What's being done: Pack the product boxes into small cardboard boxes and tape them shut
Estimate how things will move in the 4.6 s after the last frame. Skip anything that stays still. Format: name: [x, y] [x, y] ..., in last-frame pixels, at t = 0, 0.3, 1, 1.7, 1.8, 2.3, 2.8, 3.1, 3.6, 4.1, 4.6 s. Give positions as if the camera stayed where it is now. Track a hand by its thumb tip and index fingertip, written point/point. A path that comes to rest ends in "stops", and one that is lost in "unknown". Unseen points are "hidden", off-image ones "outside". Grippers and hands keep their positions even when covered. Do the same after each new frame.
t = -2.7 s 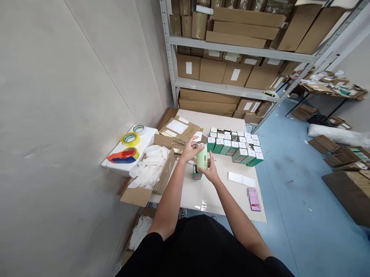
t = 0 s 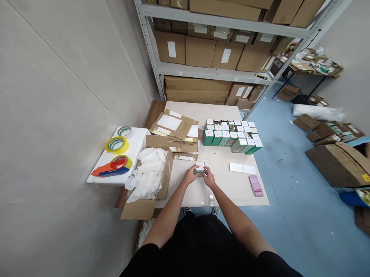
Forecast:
orange and blue tape dispenser: [113, 166] [113, 166] [113, 166] [119, 164] [128, 160] [206, 157] [240, 187] [244, 187] [246, 190] stops
left hand: [199, 173]/[200, 166] [197, 170]/[197, 162] [126, 182]/[126, 174] [89, 211]/[92, 205] [98, 200]/[99, 195] [169, 159]/[168, 155] [214, 167]/[210, 163] [225, 164]/[222, 159] [205, 156]/[198, 149] [164, 135]/[159, 130] [162, 132]/[158, 129]

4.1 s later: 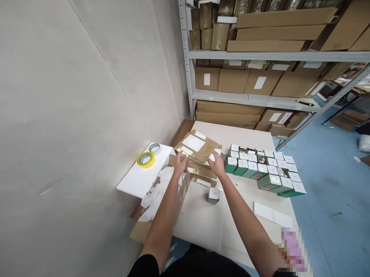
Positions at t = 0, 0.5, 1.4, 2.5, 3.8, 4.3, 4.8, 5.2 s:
small cardboard box with white label: [197, 145] [195, 145] [201, 142] [240, 200] [225, 223] stops
left hand: [186, 157]/[183, 151] [186, 151]/[183, 147] [184, 138]/[185, 138] [214, 199]/[210, 189] [210, 225]/[210, 215] [211, 225]/[212, 218] [213, 222]/[211, 204] [214, 221]/[216, 211]
right hand: [210, 160]/[210, 151] [201, 163]/[201, 155] [217, 152]/[219, 150] [271, 220]/[273, 210] [244, 227]/[246, 220] [241, 232]/[240, 226] [236, 236]/[243, 228] [236, 234]/[247, 224]

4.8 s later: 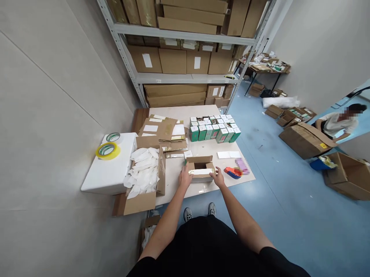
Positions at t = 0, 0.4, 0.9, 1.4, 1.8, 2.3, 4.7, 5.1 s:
orange and blue tape dispenser: [233, 172] [233, 172] [233, 172] [233, 172] [234, 171] [233, 172] hidden [218, 161]
small cardboard box with white label: [201, 168] [202, 170] [205, 172] [209, 172] [212, 168] [214, 168] [213, 173] [213, 173]
left hand: [193, 173]/[188, 163] [194, 173]/[193, 166] [201, 180]/[198, 170] [204, 177]/[202, 169] [207, 173]/[204, 165] [208, 177]/[203, 166] [216, 163]/[214, 162] [203, 155]/[200, 156]
right hand: [211, 172]/[214, 167] [210, 172]/[215, 163] [215, 174]/[217, 167] [218, 173]/[220, 166] [228, 170]/[229, 164] [233, 175]/[234, 171] unknown

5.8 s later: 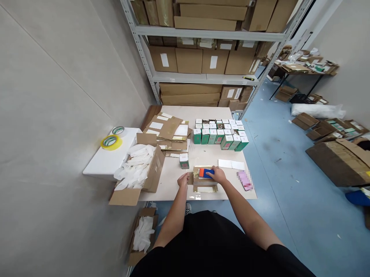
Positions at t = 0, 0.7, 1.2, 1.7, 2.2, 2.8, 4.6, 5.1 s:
orange and blue tape dispenser: [206, 173] [207, 171] [207, 171] [230, 170] [233, 171] [234, 180] [233, 189] [233, 189]
small cardboard box with white label: [203, 181] [205, 179] [206, 178] [208, 175] [208, 175] [208, 175] [207, 171] [208, 169]
left hand: [189, 172]/[188, 173] [195, 174]/[192, 174] [200, 179]/[200, 165] [198, 178]/[199, 165] [198, 177]/[199, 165] [198, 178]/[199, 165] [198, 174]/[195, 166] [198, 169]/[194, 161]
right hand: [207, 172]/[212, 170] [208, 172]/[212, 171] [207, 170]/[211, 169] [229, 170]/[233, 169] [228, 172]/[230, 170] [232, 182]/[232, 179] [217, 176]/[219, 175] unknown

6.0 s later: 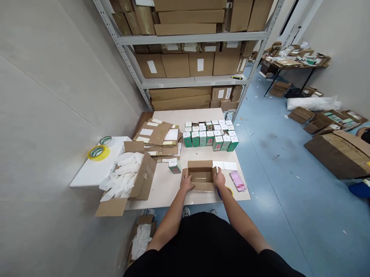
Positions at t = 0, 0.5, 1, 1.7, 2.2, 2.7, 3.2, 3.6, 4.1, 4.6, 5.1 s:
small cardboard box with white label: [201, 177] [202, 176] [185, 177] [156, 193] [153, 197] [154, 195] [177, 191] [193, 182] [198, 180] [195, 181] [195, 181]
white packing paper piece: hidden hidden hidden hidden [134, 160] [134, 160] [161, 157] [196, 178] [198, 183] stops
left hand: [197, 186]/[194, 177] [197, 187]/[198, 188] [183, 192]/[183, 191] [155, 210]/[156, 209] [152, 211]/[154, 210] [153, 211]/[154, 210] [173, 207]/[174, 204] [188, 196]/[190, 195] [190, 187]/[191, 180] [170, 166]/[166, 162] [158, 167]/[154, 163]
right hand: [216, 174]/[219, 168] [214, 176]/[214, 177] [199, 169]/[202, 163] [131, 165]/[127, 157] [130, 165]/[129, 164] [126, 161]/[127, 162] [157, 159]/[160, 160] [195, 177]/[194, 173] [199, 173]/[198, 169] [175, 165]/[175, 163] [168, 168]/[171, 167]

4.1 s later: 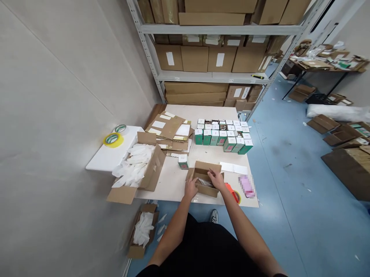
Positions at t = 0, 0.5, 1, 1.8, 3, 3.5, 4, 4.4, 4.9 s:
green and white product box: [183, 162] [181, 162] [177, 163] [210, 170] [183, 184] [189, 173] stops
small cardboard box with white label: [206, 179] [203, 180] [203, 180] [203, 180] hidden [165, 174] [165, 176] [169, 172] [190, 168]
white packing paper piece: hidden hidden hidden hidden hidden hidden [152, 153] [153, 145] [192, 163]
left hand: [197, 185]/[198, 178] [179, 161]/[175, 156] [167, 161]/[163, 156] [194, 168]/[194, 162] unknown
right hand: [208, 173]/[207, 168] [185, 161]/[184, 159] [177, 163]/[180, 162] [215, 175]/[218, 170] [182, 176]/[179, 168] [148, 157]/[150, 149] [152, 154]/[151, 152] [156, 148]/[157, 141] [194, 169]/[195, 161]

